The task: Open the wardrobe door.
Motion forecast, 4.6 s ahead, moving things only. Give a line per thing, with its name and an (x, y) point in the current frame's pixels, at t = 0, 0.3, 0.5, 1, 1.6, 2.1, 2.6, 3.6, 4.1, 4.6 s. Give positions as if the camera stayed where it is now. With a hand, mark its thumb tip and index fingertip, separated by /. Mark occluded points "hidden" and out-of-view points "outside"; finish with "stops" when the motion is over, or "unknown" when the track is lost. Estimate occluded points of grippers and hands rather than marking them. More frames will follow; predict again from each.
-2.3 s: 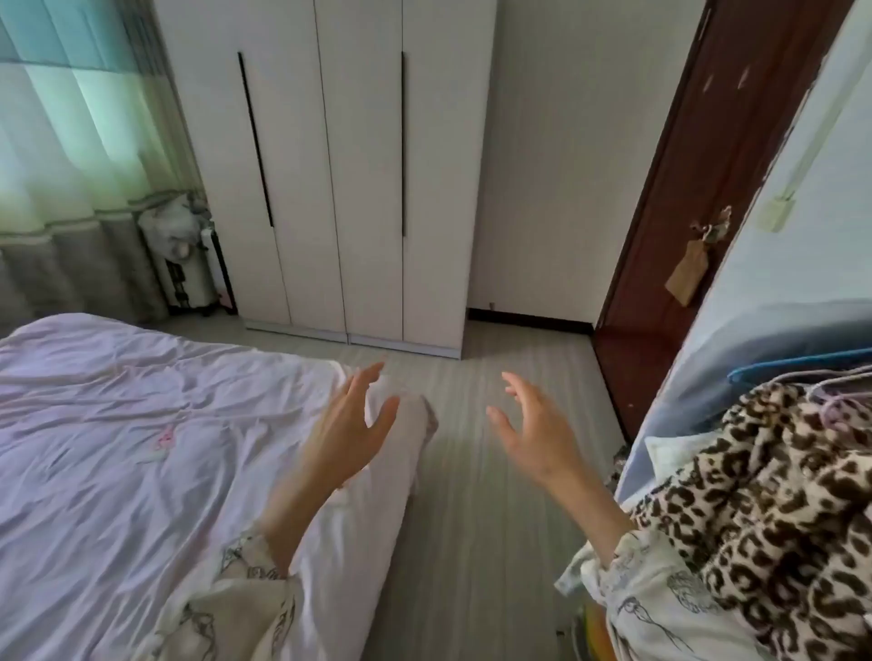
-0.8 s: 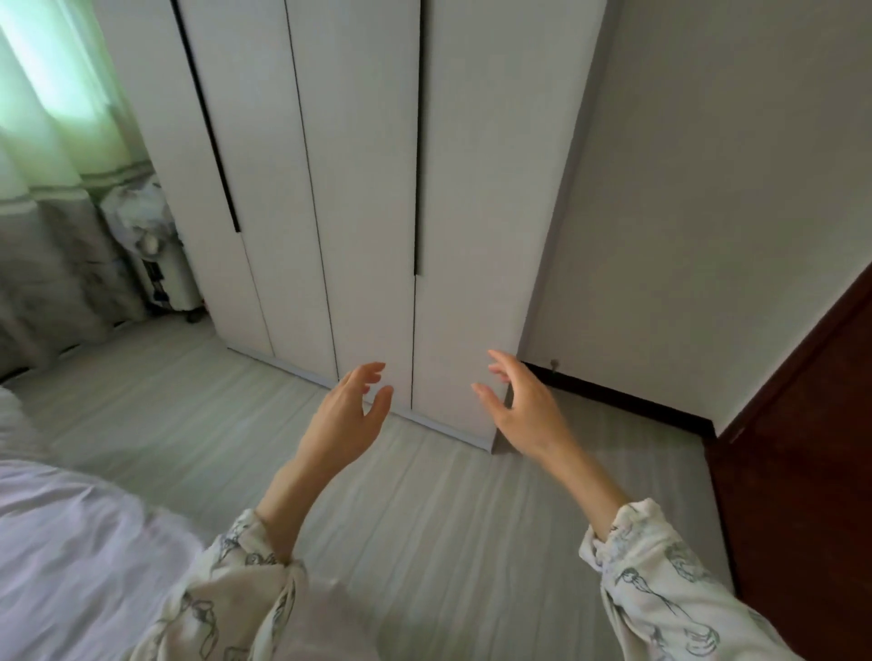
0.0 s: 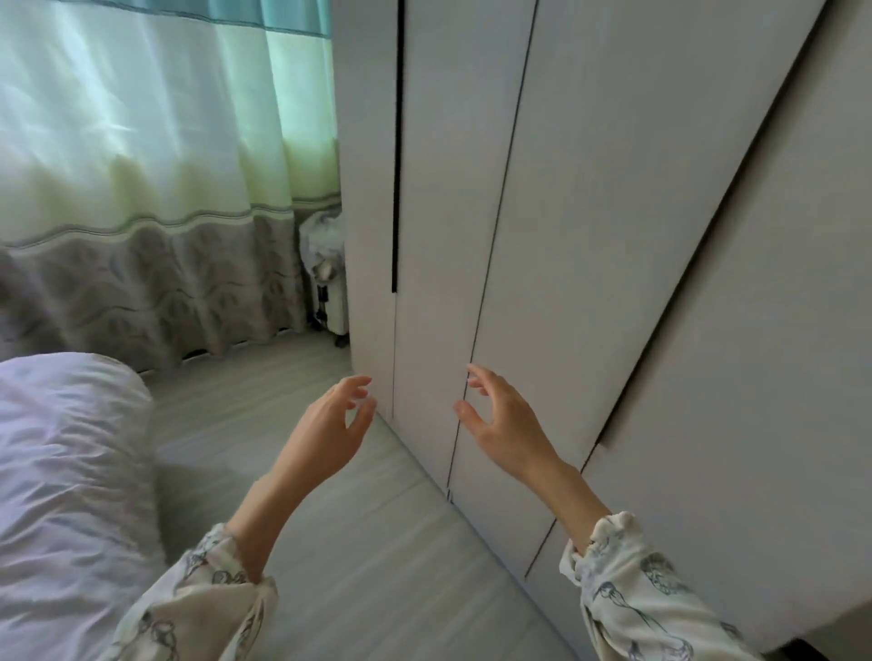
wardrobe door with long black handle: (368, 204) (368, 204) (368, 204) (368, 204) (368, 204) (384, 102) (353, 98) (252, 86) (224, 72) (224, 72)
left hand: (373, 399)/(369, 375) (336, 288)/(335, 275) (313, 252)/(312, 242) (294, 183)/(299, 178) (366, 125)/(370, 114) (381, 123)/(391, 109) (329, 121)/(336, 105) (202, 115)/(212, 97) (196, 112)/(204, 106) (296, 121)/(307, 117)
right hand: (456, 395)/(464, 357) (399, 277)/(404, 252) (364, 244)/(368, 223) (350, 186)/(359, 172) (393, 121)/(398, 95) (408, 141)/(407, 99) (360, 113)/(368, 104) (220, 102)/(227, 96) (230, 113)/(240, 107) (335, 111)/(347, 97)

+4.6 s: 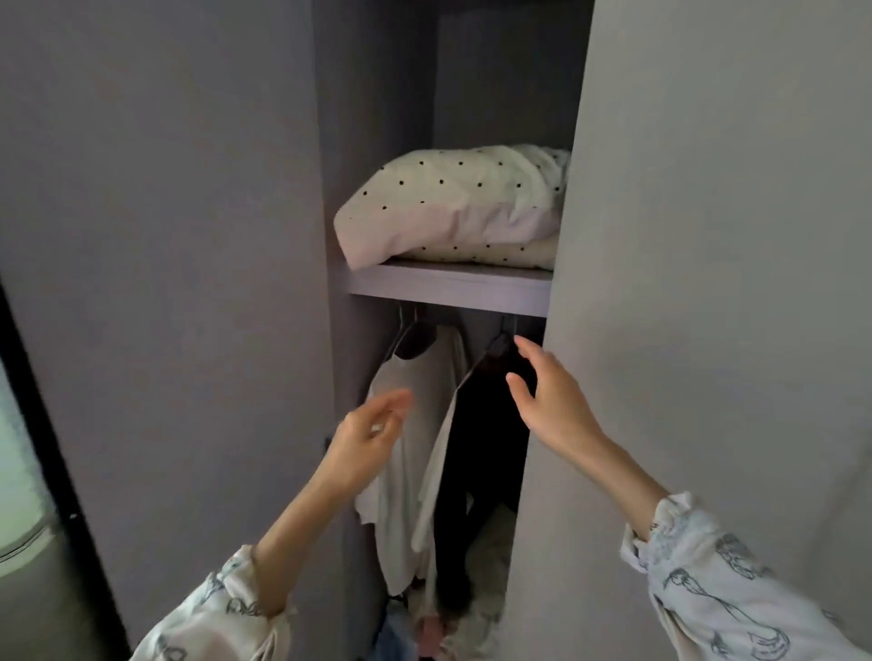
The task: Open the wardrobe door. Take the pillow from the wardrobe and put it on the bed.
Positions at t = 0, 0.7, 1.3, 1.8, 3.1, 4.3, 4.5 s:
plain wardrobe door without handle: (708, 327) (746, 303) (731, 347) (800, 414) outside stops
cream polka-dot pillow with pink underside: (470, 202) (470, 202) (470, 202) (470, 202) (470, 202) (562, 196) (574, 187)
left hand: (399, 410)/(414, 390) (556, 351)/(580, 310) (559, 404)/(593, 360) (648, 495)/(696, 440) outside (588, 218)/(597, 142) (568, 217)/(593, 141)
right hand: (508, 373)/(513, 335) (620, 374)/(617, 317) (638, 424)/(638, 357) (693, 539)/(697, 473) outside (615, 213)/(635, 158) (617, 212)/(624, 144)

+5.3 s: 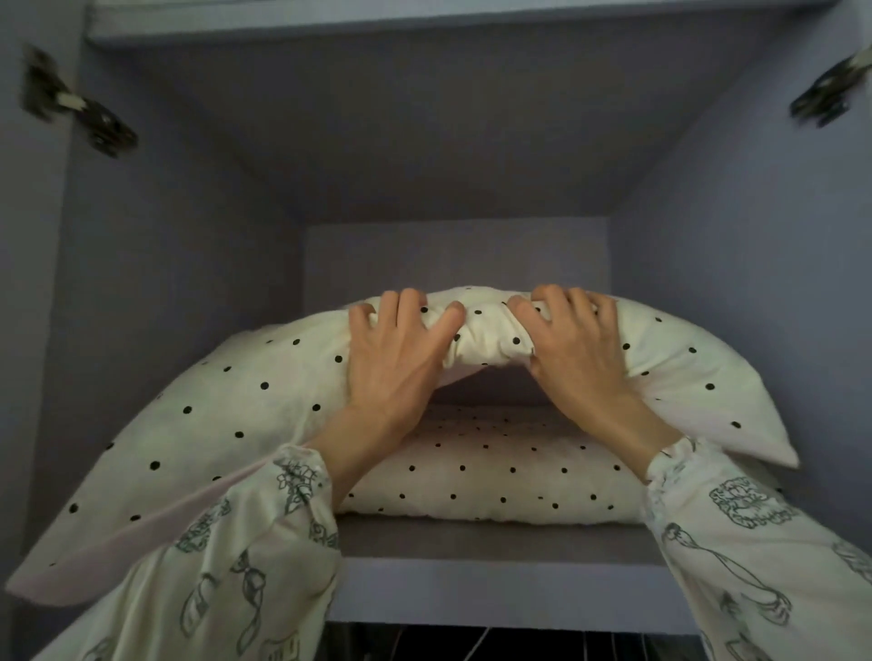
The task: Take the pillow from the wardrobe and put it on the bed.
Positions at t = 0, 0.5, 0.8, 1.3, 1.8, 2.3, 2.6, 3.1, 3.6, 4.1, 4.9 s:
cream polka-dot pillow with pink underside: (443, 341) (390, 489) (411, 569) (437, 603) (426, 570) (433, 603) outside outside outside outside hidden
left hand: (415, 359)/(440, 314) (365, 504)/(437, 430) outside/(446, 556) outside/(476, 644) (446, 473)/(456, 411) (424, 475)/(393, 401) (368, 587)/(310, 515) (422, 640)/(358, 528) (447, 584)/(384, 491) (442, 600)/(361, 491) outside
right hand: (533, 356)/(523, 309) (633, 506)/(584, 427) outside/(577, 577) (533, 643)/(537, 538) (510, 599)/(532, 521) (518, 628)/(517, 553) (523, 577)/(505, 510) (528, 563)/(557, 474) (654, 638)/(717, 562) outside/(746, 599) outside

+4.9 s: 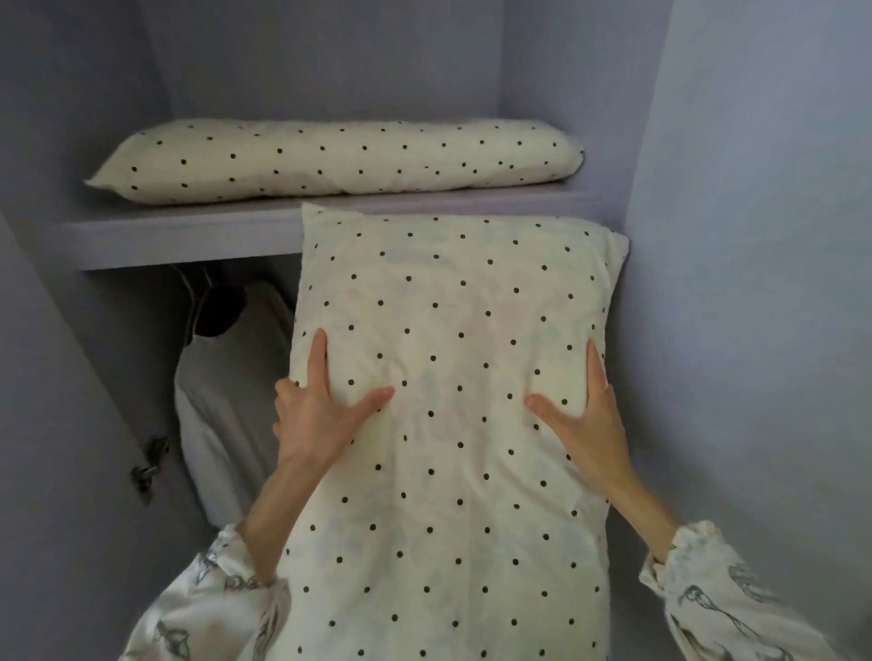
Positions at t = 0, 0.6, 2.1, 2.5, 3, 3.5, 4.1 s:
cream polka-dot pillow with pink underside: (450, 443) outside outside outside hidden hidden hidden
left hand: (391, 384)/(314, 327) (443, 639)/(402, 520) outside outside unknown
right hand: (523, 396)/(589, 336) outside unknown

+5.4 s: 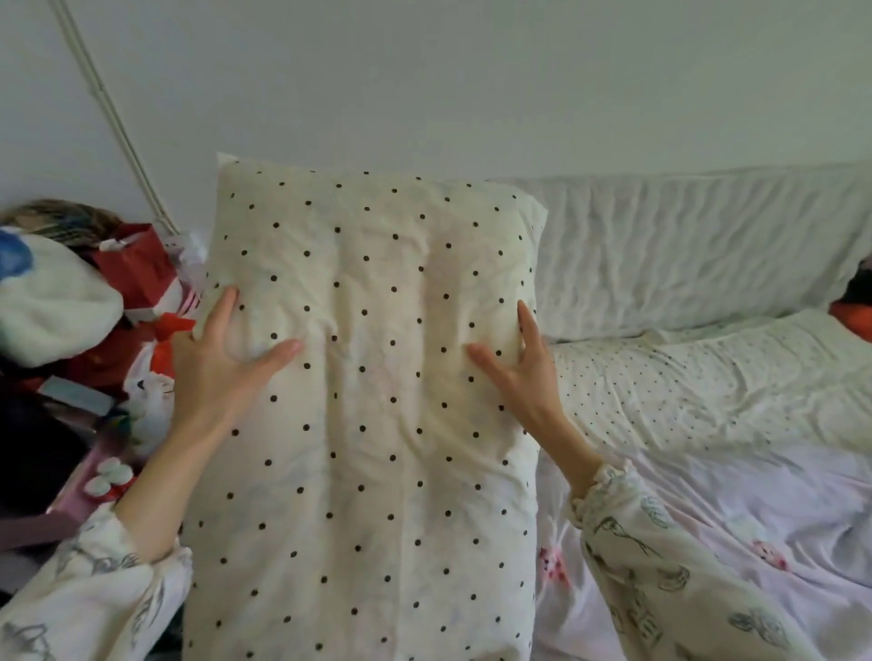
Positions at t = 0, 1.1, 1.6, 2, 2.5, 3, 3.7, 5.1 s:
cream polka-dot pillow with pink underside: (371, 409) (519, 230) (554, 274) (571, 318) (570, 344) (574, 324) (581, 341) (546, 325)
left hand: (303, 336)/(230, 281) (520, 189)/(514, 164) (570, 240)/(574, 223) (571, 295)/(576, 284) (559, 317)/(552, 307) (580, 301)/(575, 291) (601, 299)/(592, 300) (505, 323)/(513, 315)
right hand: (467, 341)/(518, 297) (579, 225)/(631, 235) (609, 286)/(652, 302) (604, 339)/(633, 357) (586, 382)/(608, 397) (606, 362)/(607, 376) (645, 356)/(664, 380) (533, 364)/(556, 373)

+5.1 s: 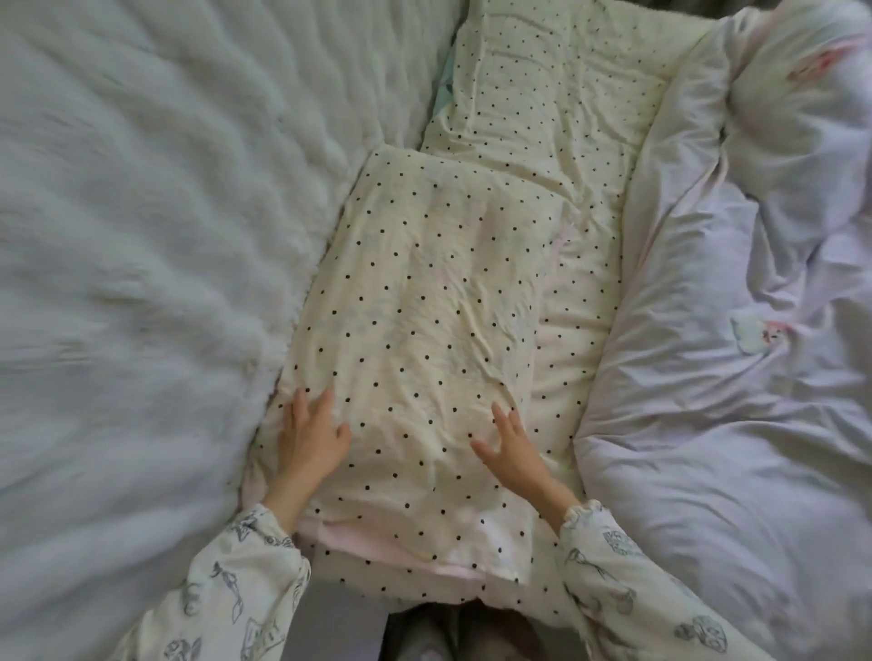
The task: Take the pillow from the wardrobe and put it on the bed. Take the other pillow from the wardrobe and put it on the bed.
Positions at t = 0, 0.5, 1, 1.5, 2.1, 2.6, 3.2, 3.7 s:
left hand: (344, 420)/(328, 383) (592, 518)/(573, 471) outside unknown
right hand: (471, 440)/(495, 400) (774, 570)/(780, 522) outside unknown

